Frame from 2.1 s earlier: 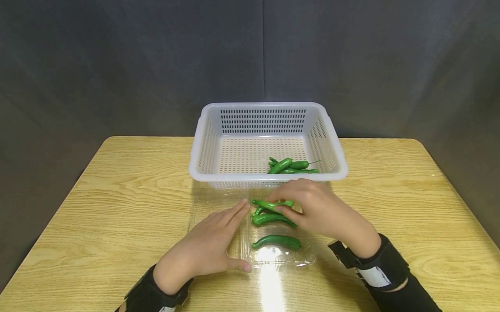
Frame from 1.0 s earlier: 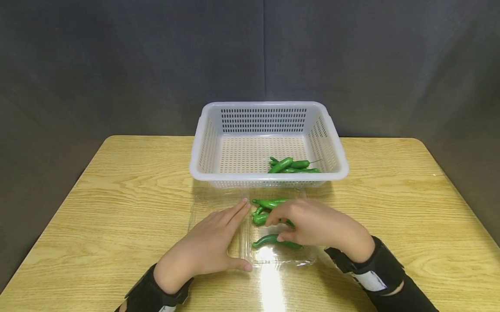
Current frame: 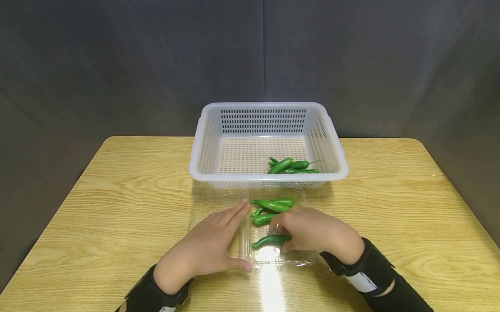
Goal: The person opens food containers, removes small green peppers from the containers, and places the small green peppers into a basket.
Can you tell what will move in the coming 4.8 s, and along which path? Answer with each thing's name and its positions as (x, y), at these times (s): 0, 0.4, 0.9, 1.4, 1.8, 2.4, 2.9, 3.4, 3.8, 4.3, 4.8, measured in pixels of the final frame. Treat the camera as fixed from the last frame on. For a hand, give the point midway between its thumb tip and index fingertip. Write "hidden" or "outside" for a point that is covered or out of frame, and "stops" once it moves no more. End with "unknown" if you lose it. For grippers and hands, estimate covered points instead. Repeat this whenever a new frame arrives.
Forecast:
dark green curved pepper: (276, 239) (276, 240) (276, 235) (275, 225) (277, 219) (274, 194) (277, 178) (284, 170) (287, 164) (293, 162) (293, 160)
right hand: (278, 241) (281, 240) (280, 231) (282, 222) (283, 216) (280, 192) (284, 178) (291, 169) (296, 164) (301, 162) (305, 161)

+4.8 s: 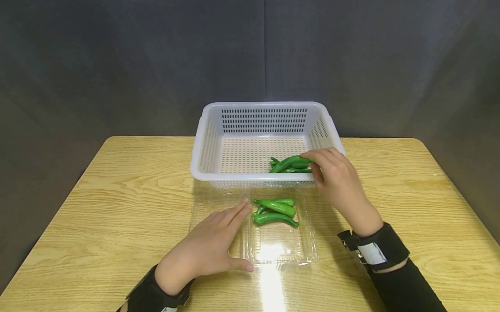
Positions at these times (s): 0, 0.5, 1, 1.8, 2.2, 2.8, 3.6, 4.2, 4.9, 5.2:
dark green curved pepper: (295, 159) (299, 158) (302, 159) (303, 163) (307, 161) stops
right hand: (306, 160) (307, 160) (308, 160) (308, 160) (306, 160) (298, 163) (282, 181) (272, 197) (271, 205) (274, 206)

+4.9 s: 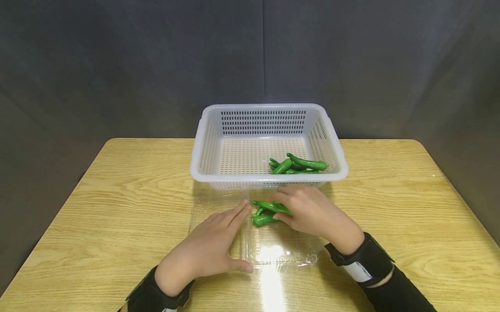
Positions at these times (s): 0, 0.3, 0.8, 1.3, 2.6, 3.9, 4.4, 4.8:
light green tapered pepper: (274, 207) (273, 207) (273, 207) (273, 207) (273, 206) (271, 201) (265, 190) (268, 185)
right hand: (271, 206) (273, 207) (274, 206) (273, 207) (275, 203) (273, 197) (275, 190) (276, 184)

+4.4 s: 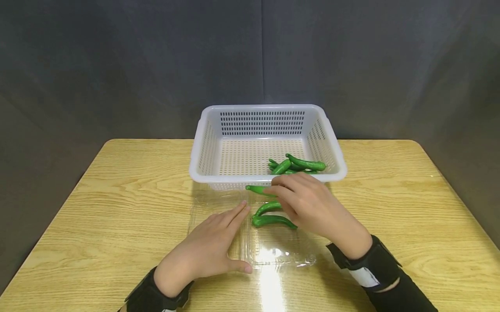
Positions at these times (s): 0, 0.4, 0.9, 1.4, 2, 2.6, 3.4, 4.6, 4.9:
light green tapered pepper: (264, 191) (267, 185) (272, 176) (277, 171) (282, 168) (287, 165) (295, 164) stops
right hand: (274, 191) (275, 184) (281, 175) (287, 170) (291, 169) (296, 166) (303, 165) (295, 170) (289, 178)

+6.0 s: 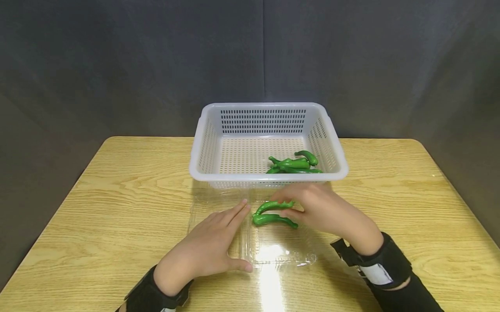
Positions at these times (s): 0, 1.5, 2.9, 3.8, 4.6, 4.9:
thick green curved pepper: (273, 218) (273, 218) (273, 219) (272, 210) (270, 202) (268, 201)
right hand: (275, 207) (273, 215) (271, 215) (272, 206) (272, 199) (269, 198)

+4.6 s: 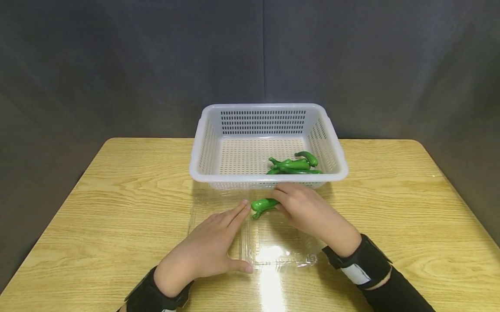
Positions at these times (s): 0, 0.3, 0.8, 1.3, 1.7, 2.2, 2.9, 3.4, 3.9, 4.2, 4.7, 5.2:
thick green curved pepper: (270, 203) (268, 202) (263, 198) (261, 194) (263, 192) (267, 186) (275, 177) (283, 172) (286, 172) (289, 170) (294, 168) (294, 168)
right hand: (272, 200) (270, 198) (267, 196) (266, 191) (268, 188) (272, 183) (283, 174) (288, 169) (292, 168) (296, 166) (300, 163) (300, 163)

